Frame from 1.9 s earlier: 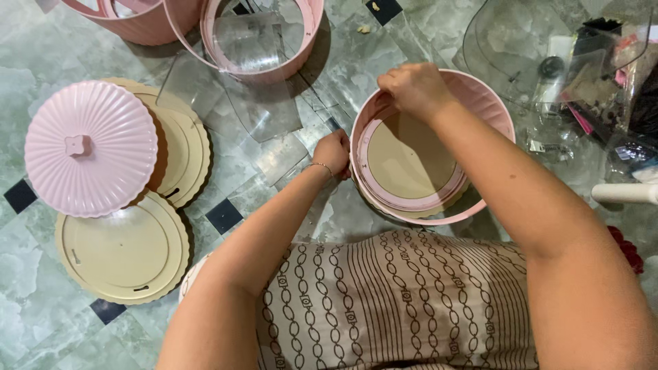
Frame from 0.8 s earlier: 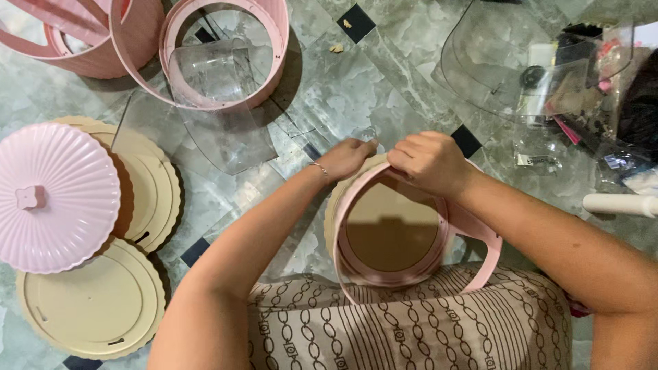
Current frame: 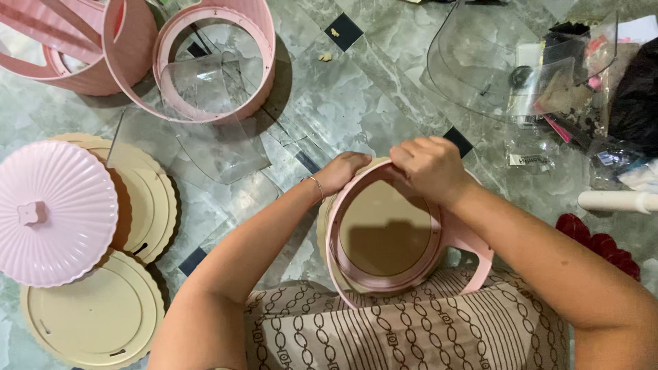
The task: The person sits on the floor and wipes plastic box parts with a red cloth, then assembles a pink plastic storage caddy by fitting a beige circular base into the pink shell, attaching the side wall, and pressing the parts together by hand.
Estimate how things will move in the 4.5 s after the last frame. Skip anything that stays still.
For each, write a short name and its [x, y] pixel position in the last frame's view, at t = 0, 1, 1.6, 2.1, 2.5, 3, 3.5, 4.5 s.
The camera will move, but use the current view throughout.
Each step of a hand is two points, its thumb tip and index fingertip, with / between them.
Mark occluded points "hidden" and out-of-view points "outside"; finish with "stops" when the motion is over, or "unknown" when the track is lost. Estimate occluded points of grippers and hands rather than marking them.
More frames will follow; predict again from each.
pink ribbed caddy shell with beige base: [401, 231] [397, 186] [407, 199] [425, 205] [427, 203] [430, 197] stops
red cloth: [601, 245] [596, 278] [562, 239] [398, 184] [444, 183] [445, 188] [423, 202] [430, 184]
left hand: [364, 159]/[368, 164] [324, 173]/[325, 175] [342, 163]/[330, 138] [354, 174]/[364, 150] [360, 169]/[362, 150] [359, 170]/[360, 149] stops
right hand: [382, 167]/[404, 162] [599, 255]/[621, 241] [579, 218]/[587, 188] [360, 199]/[363, 193] [424, 175]/[428, 170] [419, 170]/[420, 167] [384, 219]/[370, 205] [398, 196]/[393, 180]

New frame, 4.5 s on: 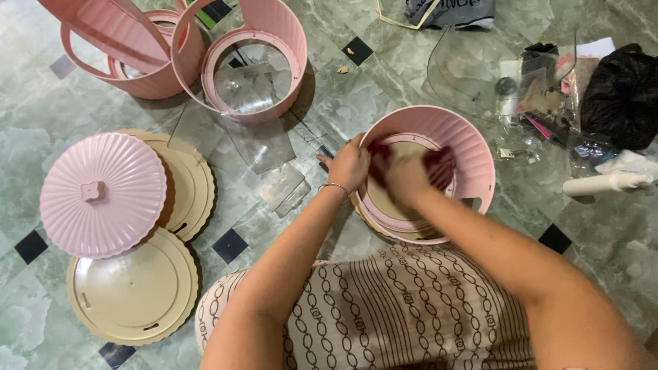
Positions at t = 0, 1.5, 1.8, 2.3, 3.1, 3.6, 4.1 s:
red cloth: [427, 166] [396, 230] [403, 191] [401, 201] [378, 219] [394, 210] [407, 214]
right hand: [399, 181]/[394, 168] [377, 207]/[382, 204] [388, 149]/[384, 144] [390, 172]/[383, 154] [372, 175]/[373, 172] [402, 182]/[397, 172] [407, 191]/[394, 184]

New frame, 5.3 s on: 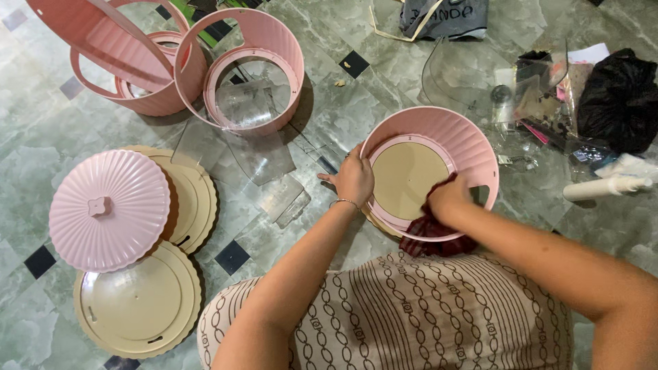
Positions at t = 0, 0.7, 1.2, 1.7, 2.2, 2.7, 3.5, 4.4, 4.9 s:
pink ribbed caddy shell with beige base: [428, 174] [428, 175] [436, 177] [433, 177] [428, 179] [428, 180] [425, 178] [390, 184] [379, 192]
red cloth: [434, 228] [432, 209] [412, 218] [420, 207] [419, 232] [401, 240] [418, 204] hidden hidden
left hand: [362, 160]/[363, 144] [362, 160]/[364, 146] [368, 162]/[369, 149] [369, 164]/[370, 149] [364, 159]/[361, 143] [364, 159]/[368, 147] [360, 162]/[362, 150] [335, 167]/[318, 147] [245, 308]/[215, 286]
right hand: [439, 202]/[441, 201] [439, 183]/[445, 176] [383, 191]/[382, 160] [416, 164]/[411, 146] [430, 224]/[427, 224] [401, 213]/[380, 211] [426, 167]/[426, 156] unknown

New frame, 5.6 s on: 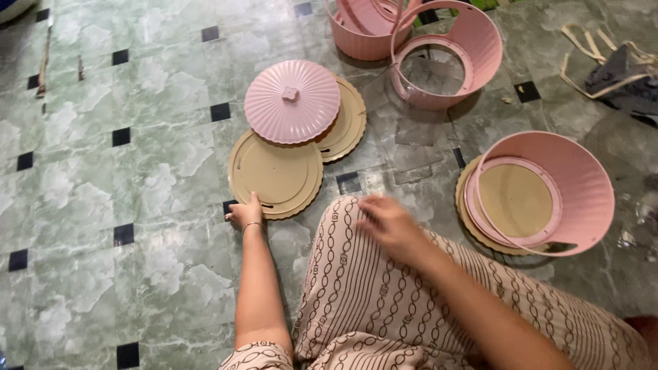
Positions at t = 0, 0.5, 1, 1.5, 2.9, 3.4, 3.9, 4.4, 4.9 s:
beige scalloped circular plate: [275, 173] [250, 168] [271, 121] [516, 184] [579, 187] [534, 69] [619, 188] [604, 197] [547, 210]
left hand: [256, 191]/[230, 206] [215, 175]/[215, 168] [231, 157]/[235, 142] [435, 181]/[445, 163] [518, 183]/[530, 176] [452, 86]/[474, 69] [554, 154]/[563, 146] [548, 156]/[543, 156] [492, 177]/[484, 177]
right hand: [362, 221]/[367, 197] [354, 194]/[348, 201] [439, 220]/[446, 194] [609, 240]/[617, 214] [494, 238]/[542, 192] outside outside outside [616, 222]/[643, 212]

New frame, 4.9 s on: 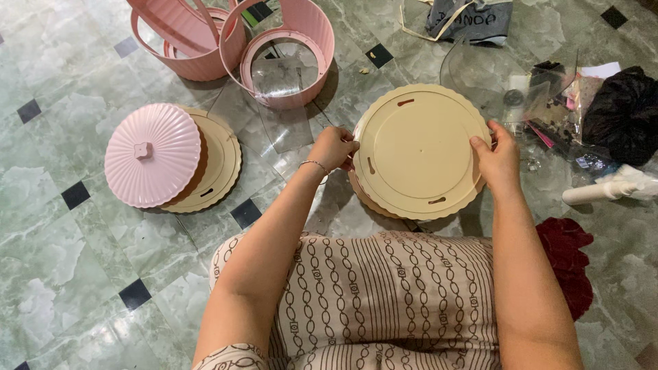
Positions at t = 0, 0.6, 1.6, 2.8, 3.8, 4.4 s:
beige scalloped circular plate: [421, 151] [469, 144] [481, 152] [445, 137] [425, 117] [411, 127]
left hand: [358, 143]/[356, 146] [400, 119]/[421, 105] [482, 234]/[465, 155] [382, 106]/[385, 87] [360, 99]/[368, 105] [351, 92]/[352, 96]
right hand: [474, 139]/[490, 122] [490, 140]/[482, 137] [495, 109]/[489, 101] [523, 160]/[516, 157] [533, 132]/[514, 124] [480, 156]/[479, 154]

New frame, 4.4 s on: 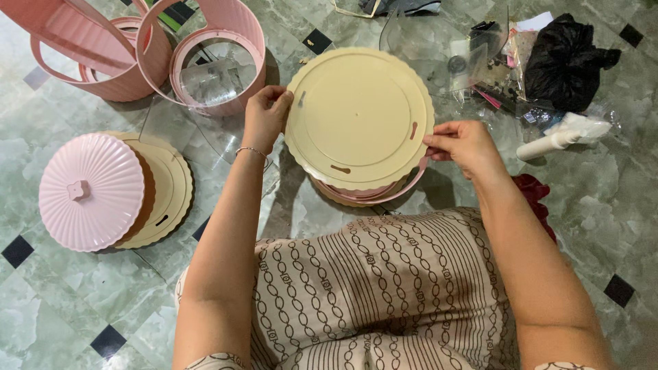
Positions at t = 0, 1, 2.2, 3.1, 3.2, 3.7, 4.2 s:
beige scalloped circular plate: [358, 117] [372, 142] [370, 150] [371, 147] [371, 148] [371, 147] [337, 136]
left hand: [289, 91]/[292, 95] [308, 124]/[302, 129] [309, 136]/[303, 137] [318, 134]/[311, 130] [318, 134]/[313, 133] [315, 130]/[310, 121] [381, 193]/[384, 147]
right hand: [429, 136]/[429, 133] [436, 155]/[441, 149] [437, 161]/[441, 156] [434, 158]/[426, 155] [433, 160]/[426, 158] [434, 157]/[427, 156] [408, 157]/[404, 147]

